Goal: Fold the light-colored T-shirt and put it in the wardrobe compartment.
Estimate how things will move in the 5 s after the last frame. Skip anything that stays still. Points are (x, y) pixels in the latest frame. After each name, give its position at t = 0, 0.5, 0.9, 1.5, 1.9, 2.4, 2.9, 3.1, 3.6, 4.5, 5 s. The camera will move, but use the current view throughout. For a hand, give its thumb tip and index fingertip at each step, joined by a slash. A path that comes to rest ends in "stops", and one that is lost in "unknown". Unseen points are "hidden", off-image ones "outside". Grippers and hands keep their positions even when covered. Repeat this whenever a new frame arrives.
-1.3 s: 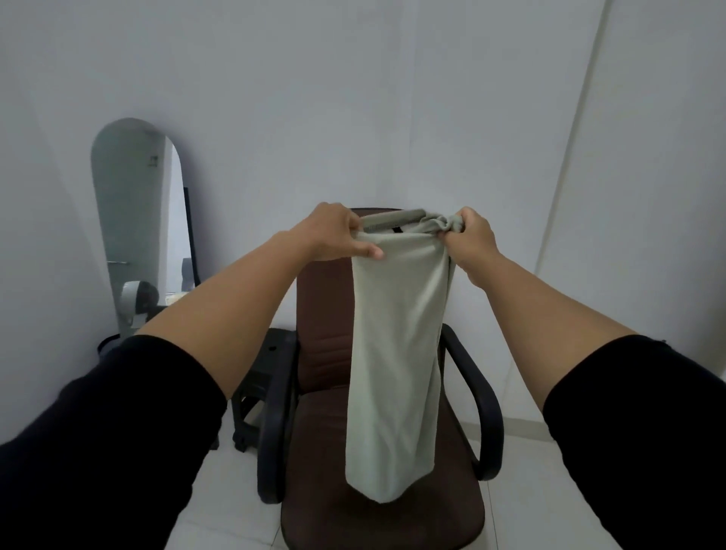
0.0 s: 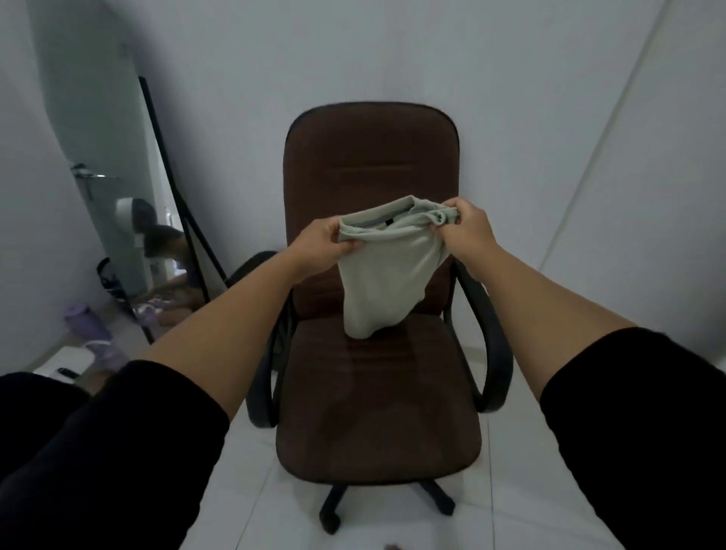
pale green T-shirt: (388, 263) (376, 449) (382, 414) (382, 416) (378, 417) (379, 398) (387, 275) (419, 233) outside hidden hidden
left hand: (366, 245)/(368, 226) (342, 498)/(352, 481) (360, 381)/(351, 372) (360, 350)/(354, 346) (359, 368)/(340, 366) (355, 429)/(351, 425) (320, 305)/(329, 310) (369, 290)/(385, 301) outside/(711, 361) unknown
right hand: (436, 223)/(433, 215) (410, 481)/(412, 466) (408, 376)/(421, 368) (396, 349)/(408, 341) (379, 366)/(403, 358) (383, 344)/(384, 351) (436, 220)/(421, 228) (505, 159)/(480, 168) unknown

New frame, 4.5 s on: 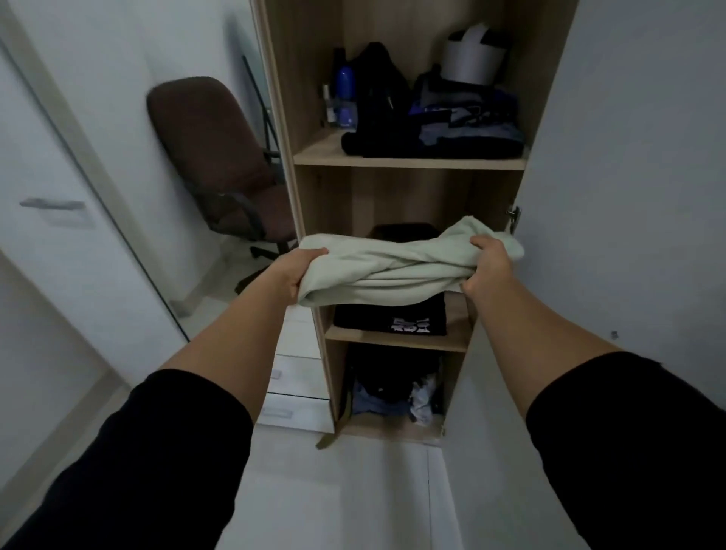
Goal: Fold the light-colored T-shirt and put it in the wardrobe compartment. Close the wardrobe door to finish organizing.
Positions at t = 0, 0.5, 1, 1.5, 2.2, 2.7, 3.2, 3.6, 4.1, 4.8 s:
pale green T-shirt: (397, 270) (399, 264) (399, 266) (393, 301) (391, 298) (407, 316) stops
white wardrobe door: (613, 249) (613, 249) (613, 249) (613, 249) (613, 249) (613, 249) (613, 249) (613, 249) (613, 249) (594, 122)
left hand: (330, 248)/(323, 262) (339, 243)/(337, 238) (350, 253)/(348, 248) (346, 294)/(342, 279) (363, 299)/(355, 287) (346, 242)/(336, 222) (377, 262)/(357, 212) (639, 261)/(577, 131) outside outside
right hand: (462, 237)/(469, 251) (446, 250)/(459, 257) (433, 260)/(443, 263) (434, 309)/(453, 302) (414, 294)/(427, 286) (433, 242)/(455, 225) (554, 194)/(600, 121) unknown

